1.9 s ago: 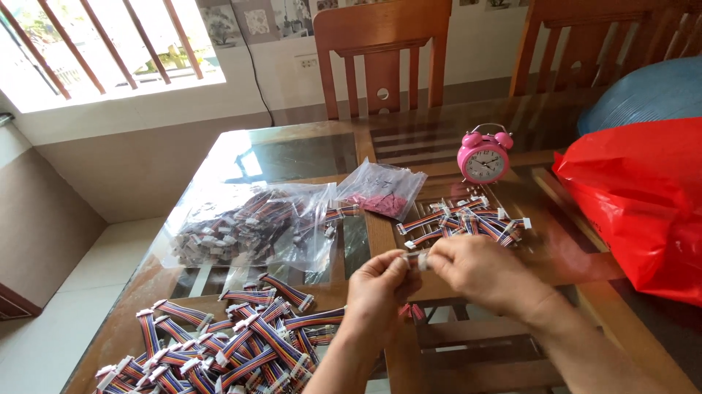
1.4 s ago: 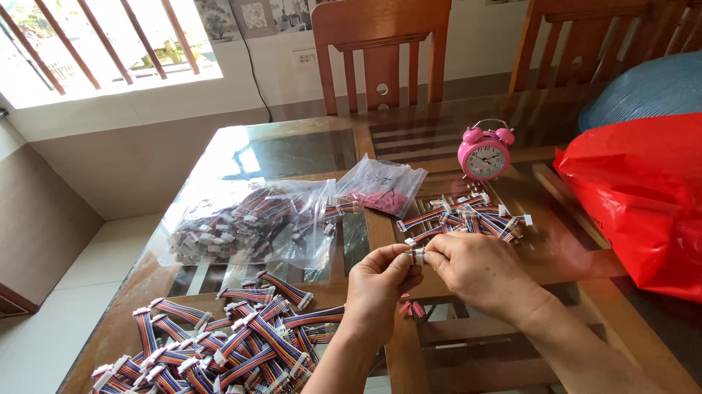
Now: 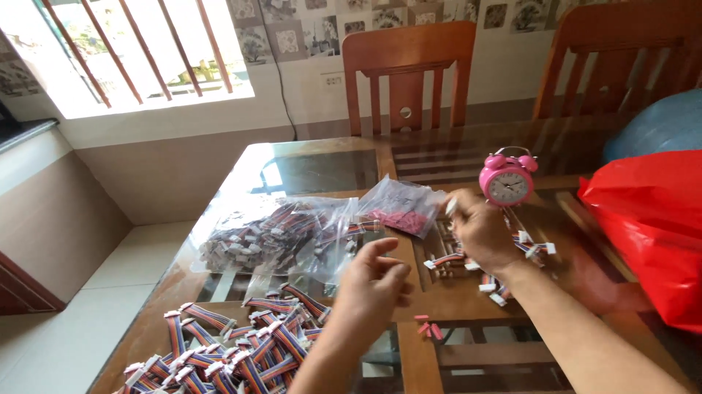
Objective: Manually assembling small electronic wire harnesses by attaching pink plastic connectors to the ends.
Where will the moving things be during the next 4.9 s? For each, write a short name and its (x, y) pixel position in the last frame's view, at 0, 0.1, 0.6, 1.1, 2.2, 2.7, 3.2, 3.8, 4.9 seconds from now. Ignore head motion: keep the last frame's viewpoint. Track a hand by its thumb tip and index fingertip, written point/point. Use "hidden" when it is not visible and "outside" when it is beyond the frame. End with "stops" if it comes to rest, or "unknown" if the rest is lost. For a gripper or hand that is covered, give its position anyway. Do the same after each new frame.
multicolored ribbon wire harness with white plug: (445, 222) (460, 203) (466, 260) (459, 285) (419, 255) (417, 258) (439, 274) (432, 287) (438, 294)
multicolored ribbon wire harness with white plug: (454, 208) (494, 192) (508, 261) (520, 269) (435, 320) (414, 321) (456, 280) (449, 290) (458, 294)
left hand: (404, 268)/(398, 245) (420, 265)/(410, 246) (441, 285)/(444, 282) (424, 287)/(433, 286) (397, 276)/(394, 266) (396, 278)/(392, 268) (418, 287)/(416, 277) (426, 291)/(423, 285) (427, 296)/(419, 283)
right hand: (454, 211)/(444, 215) (470, 190)/(460, 197) (483, 253)/(476, 256) (481, 273)/(483, 266) (438, 327)/(428, 318) (426, 302)/(429, 312) (436, 287)/(428, 284) (432, 294)/(423, 279) (432, 302)/(425, 283)

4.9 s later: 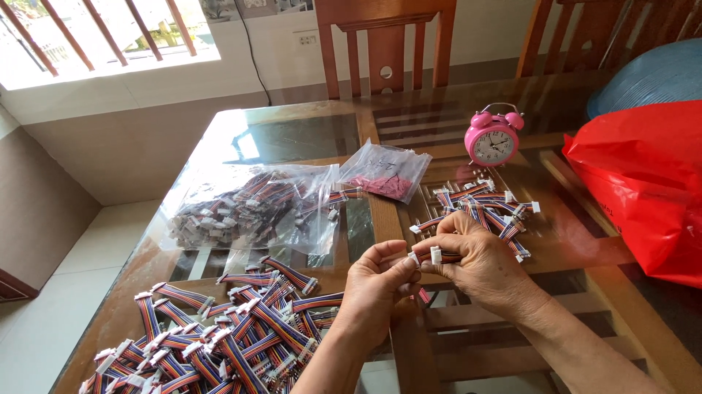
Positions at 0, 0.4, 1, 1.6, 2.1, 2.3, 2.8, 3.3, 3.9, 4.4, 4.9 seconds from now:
multicolored ribbon wire harness with white plug: (445, 256) (441, 256) (432, 250) (445, 257) (443, 263) (441, 265) (436, 261) (433, 258) (422, 262) (426, 254) (426, 254)
left hand: (414, 261)/(405, 248) (413, 259)/(407, 247) (408, 255)/(406, 248) (414, 259)/(415, 252) (416, 260)/(416, 254) (419, 261)/(418, 256) (415, 262)/(414, 255) (411, 259)/(411, 250) (415, 260)/(414, 253) (403, 255)/(403, 248) (408, 258)/(409, 250)
right hand: (419, 266)/(412, 248) (421, 267)/(410, 246) (437, 247)/(441, 256) (437, 263)/(418, 244) (438, 267)/(418, 254) (438, 267)/(419, 256) (423, 269)/(416, 259) (436, 253)/(443, 261) (427, 255)/(432, 262) (431, 255)/(425, 256) (429, 256)/(430, 256)

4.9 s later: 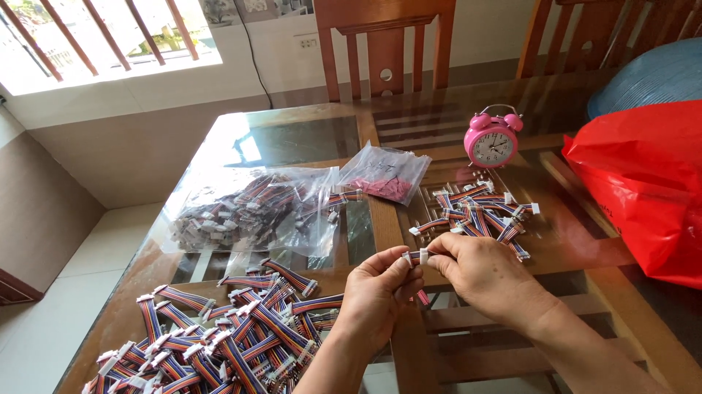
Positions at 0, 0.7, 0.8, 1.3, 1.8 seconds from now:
right hand: (428, 258)/(429, 258) (430, 263)/(432, 271) (432, 264)/(434, 271) (431, 265)/(433, 271) (428, 269)/(429, 276)

